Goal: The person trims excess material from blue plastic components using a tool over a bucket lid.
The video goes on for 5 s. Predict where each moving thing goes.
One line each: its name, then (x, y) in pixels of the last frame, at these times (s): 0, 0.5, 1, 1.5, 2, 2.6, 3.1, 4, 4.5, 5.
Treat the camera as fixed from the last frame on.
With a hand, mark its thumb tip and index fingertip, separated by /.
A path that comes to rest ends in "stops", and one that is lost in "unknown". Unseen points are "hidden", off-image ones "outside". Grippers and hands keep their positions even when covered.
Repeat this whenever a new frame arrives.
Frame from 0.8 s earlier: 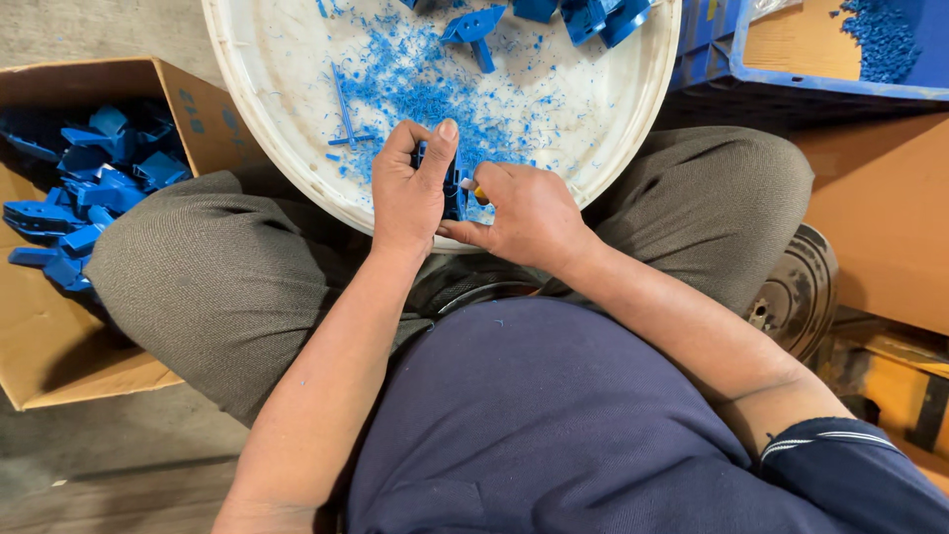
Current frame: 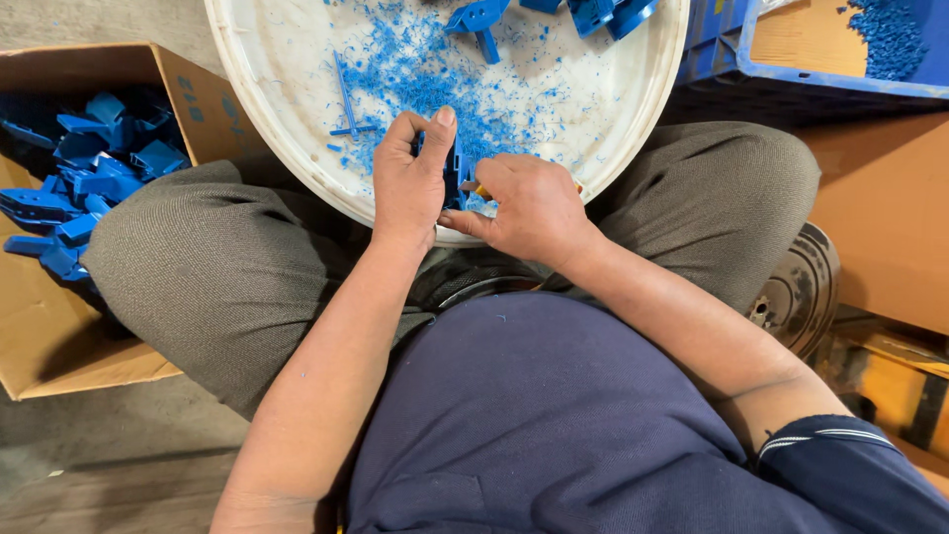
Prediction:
blue plastic component: (449, 172) (450, 171) (451, 171) (447, 162) (449, 153) (453, 159) (459, 184) (455, 176) stops
yellow-handled trimming knife: (501, 190) (500, 192) (501, 190) (496, 184) (504, 180) (508, 179) (506, 159) (516, 174) (511, 185) (527, 167)
left hand: (447, 115)/(442, 150) (445, 113)/(440, 149) (442, 112)/(439, 148) (417, 108)/(426, 138) (402, 106)/(426, 124) (427, 111)/(428, 136) (447, 124)/(444, 154) (450, 123)/(444, 146) stops
right hand: (448, 223)/(486, 196) (446, 222)/(485, 196) (445, 222)/(489, 199) (451, 209)/(494, 195) (461, 184)/(497, 190) (480, 170)/(496, 181) (481, 151)/(497, 150) (480, 178)/(505, 164) (477, 185)/(498, 182) (491, 167)/(515, 157)

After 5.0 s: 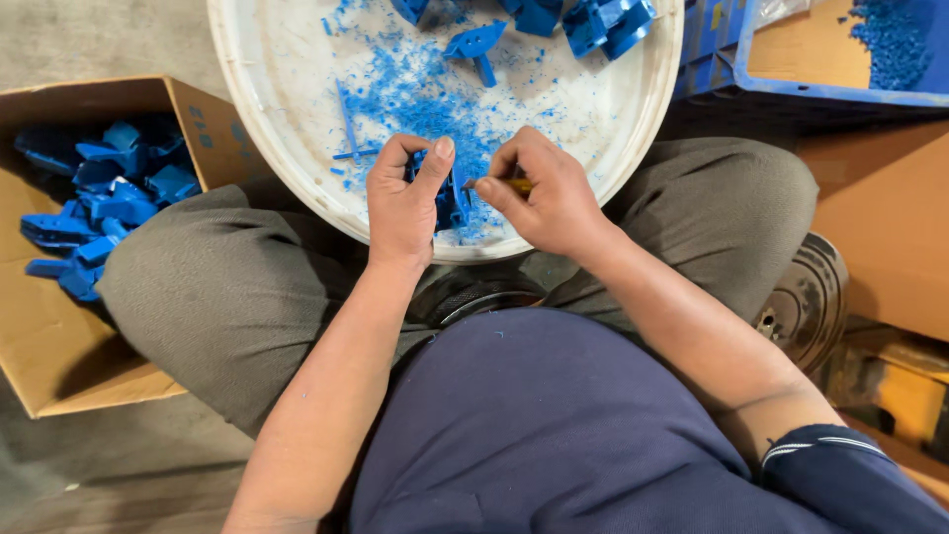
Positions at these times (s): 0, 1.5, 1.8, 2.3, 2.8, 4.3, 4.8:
blue plastic component: (449, 193) (427, 181) (428, 183) (442, 188) stops
yellow-handled trimming knife: (516, 185) (484, 233) (499, 202) (492, 193) (494, 193) (492, 203) (496, 204)
left hand: (445, 145)/(437, 161) (398, 135)/(403, 157) (397, 135)/(404, 162) (415, 137)/(415, 166) (416, 139)/(416, 169) (419, 144)/(431, 151) (406, 140)/(429, 155)
right hand: (481, 186)/(504, 176) (470, 263)/(443, 200) (467, 228)/(464, 165) (441, 232)/(468, 191) (441, 232)/(470, 194) (448, 230)/(497, 212) (451, 234)/(499, 212)

